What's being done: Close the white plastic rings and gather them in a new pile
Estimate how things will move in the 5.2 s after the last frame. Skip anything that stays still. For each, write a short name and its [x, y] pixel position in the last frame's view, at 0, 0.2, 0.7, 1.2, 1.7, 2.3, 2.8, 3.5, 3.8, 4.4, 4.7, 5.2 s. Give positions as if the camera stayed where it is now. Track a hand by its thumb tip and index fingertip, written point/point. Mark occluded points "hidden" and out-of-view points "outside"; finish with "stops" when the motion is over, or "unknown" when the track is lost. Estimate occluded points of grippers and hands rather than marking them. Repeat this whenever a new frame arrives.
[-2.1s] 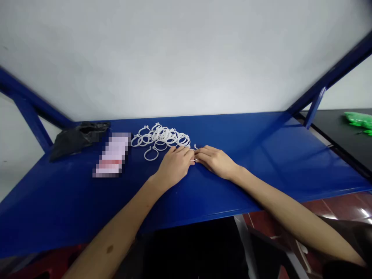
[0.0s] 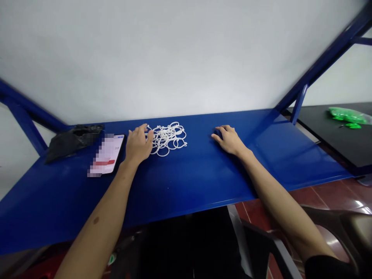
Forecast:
white plastic ring: hidden hidden hidden hidden hidden [187, 150] [191, 151] [193, 152] [192, 148] [189, 155] [215, 137] [219, 134]
left hand: [151, 131]/[149, 125] [161, 133]/[160, 126] [197, 170]/[200, 164] [197, 169]/[200, 163] [164, 142]/[161, 142] [183, 149]/[184, 151] [186, 156]/[189, 157] [183, 148]/[184, 147] [186, 148]/[188, 147] [187, 152]/[189, 154] [180, 150]/[180, 145] [179, 148]/[180, 148]
right hand: [212, 134]/[215, 128] [212, 135]/[215, 129] [211, 138]/[215, 130] [212, 139]/[215, 130] [207, 139]/[207, 127] [192, 150]/[191, 151] [199, 144]/[196, 142] [195, 149]/[197, 150] [196, 148]/[194, 147] [193, 157]/[191, 160] [214, 130]/[213, 134] [199, 143]/[198, 138]

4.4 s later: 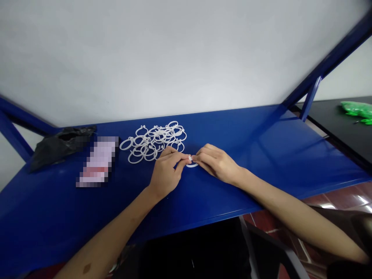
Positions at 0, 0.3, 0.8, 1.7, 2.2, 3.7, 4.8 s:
white plastic ring: [191, 161] [220, 138] [224, 135] stops
white plastic ring: hidden hidden hidden [188, 161] [220, 135] [224, 139] [224, 139]
left hand: [188, 157]/[191, 158] [180, 153]/[180, 148] [179, 151]/[180, 152] [185, 153]/[189, 151] [177, 149]/[175, 144] [186, 154]/[188, 159] [174, 145]/[177, 144]
right hand: [196, 163]/[193, 165] [217, 131]/[216, 134] [201, 145]/[200, 140] [193, 161]/[192, 162] [219, 130]/[218, 132] [197, 159]/[192, 159] [212, 140]/[202, 121]

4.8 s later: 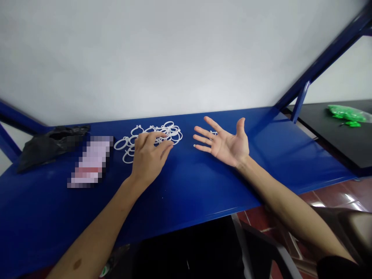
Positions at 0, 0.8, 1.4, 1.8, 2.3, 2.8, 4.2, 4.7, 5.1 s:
white plastic ring: hidden [184, 145] [184, 156] [186, 159] [214, 137] stops
white plastic ring: hidden hidden hidden hidden hidden [191, 148] [201, 138] stops
white plastic ring: hidden hidden hidden hidden hidden hidden hidden [190, 147] [187, 155]
left hand: [170, 144]/[172, 144] [179, 151]/[183, 153] [183, 151]/[185, 150] [184, 154]/[188, 154] [168, 143]/[168, 144] [183, 154]/[184, 151] [169, 144]/[170, 144] [186, 154]/[186, 151] [183, 151]/[183, 152]
right hand: [206, 140]/[198, 121] [230, 119]/[205, 120] [191, 154]/[190, 154] [191, 159]/[187, 161] [214, 131]/[213, 123] [194, 147]/[192, 140] [211, 131]/[209, 125] [194, 148]/[191, 140] [191, 152]/[189, 155]

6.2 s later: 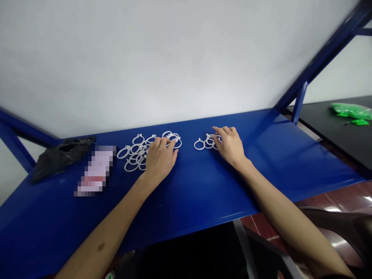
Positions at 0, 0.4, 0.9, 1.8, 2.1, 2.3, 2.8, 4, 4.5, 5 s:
white plastic ring: hidden [182, 155] [189, 160] [192, 159] [191, 155] [187, 159] [184, 166] hidden hidden hidden
white plastic ring: hidden [180, 150] [183, 155] [176, 156] [174, 154] [174, 154] [174, 154] [186, 154] [187, 151] [191, 150]
white plastic ring: hidden hidden hidden hidden hidden hidden [169, 153] [182, 155] [180, 159] [170, 158]
left hand: [178, 150]/[177, 145] [179, 160]/[181, 162] [180, 163]/[180, 160] [180, 162]/[178, 164] [177, 158]/[178, 151] [181, 156]/[183, 156] [181, 161]/[182, 167] [181, 161]/[186, 163] [175, 156]/[175, 153] [172, 154]/[174, 152]
right hand: [210, 135]/[207, 131] [192, 154]/[191, 149] [192, 156]/[188, 155] [193, 154]/[189, 155] [194, 151]/[193, 149] [190, 155]/[192, 154] [190, 167]/[186, 170] [189, 154]/[190, 153] [188, 155]/[191, 153] [196, 148]/[195, 144]

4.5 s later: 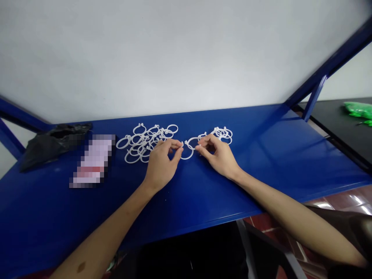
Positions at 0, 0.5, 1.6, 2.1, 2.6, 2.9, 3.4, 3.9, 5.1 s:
white plastic ring: [195, 144] [198, 143] [210, 139] hidden hidden hidden hidden hidden hidden
white plastic ring: [187, 152] [175, 151] [173, 155] [190, 154] [190, 161] [192, 157] [216, 138] hidden hidden
white plastic ring: hidden hidden hidden hidden hidden hidden [171, 134] [192, 148] [197, 155]
white plastic ring: hidden hidden hidden hidden hidden hidden hidden [189, 150] [175, 148]
left hand: [181, 149]/[181, 146] [177, 147]/[180, 145] [172, 149]/[176, 148] [184, 148]/[185, 149] [187, 155]/[190, 159] [190, 155]/[189, 156] [168, 140]/[170, 142] [183, 152]/[189, 154] [190, 152]/[189, 152]
right hand: [195, 148]/[199, 146] [204, 141]/[203, 137] [212, 133]/[207, 130] [193, 157]/[194, 152] [197, 162]/[191, 162] [198, 156]/[191, 155] [213, 132]/[210, 125] [198, 150]/[191, 142] [199, 147]/[205, 152]

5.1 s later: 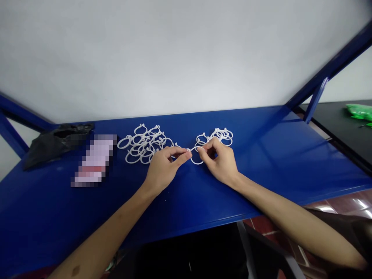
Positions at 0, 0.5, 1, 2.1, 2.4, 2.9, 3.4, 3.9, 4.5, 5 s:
white plastic ring: [197, 156] [191, 158] [189, 159] [204, 139] [204, 139] [204, 139] hidden hidden hidden hidden
white plastic ring: [175, 149] [175, 149] [175, 149] [193, 150] [190, 156] [194, 158] [200, 147] stops
white plastic ring: [167, 143] [167, 143] [167, 143] [167, 143] [167, 143] [167, 143] [171, 142] [194, 151] [193, 161] [215, 138]
left hand: [190, 153]/[189, 153] [187, 152]/[186, 151] [185, 151]/[187, 152] [192, 157]/[191, 159] [185, 150]/[187, 152] [190, 155]/[191, 155] [174, 147]/[174, 149] [188, 152]/[188, 149] [196, 157]/[191, 167] [166, 147]/[162, 149]
right hand: [198, 148]/[205, 153] [195, 159]/[192, 157] [194, 159]/[192, 161] [197, 149]/[196, 145] [194, 155]/[193, 152] [198, 155]/[193, 156] [211, 135]/[209, 129] [199, 149]/[197, 144] [198, 159]/[192, 159] [213, 135]/[211, 127]

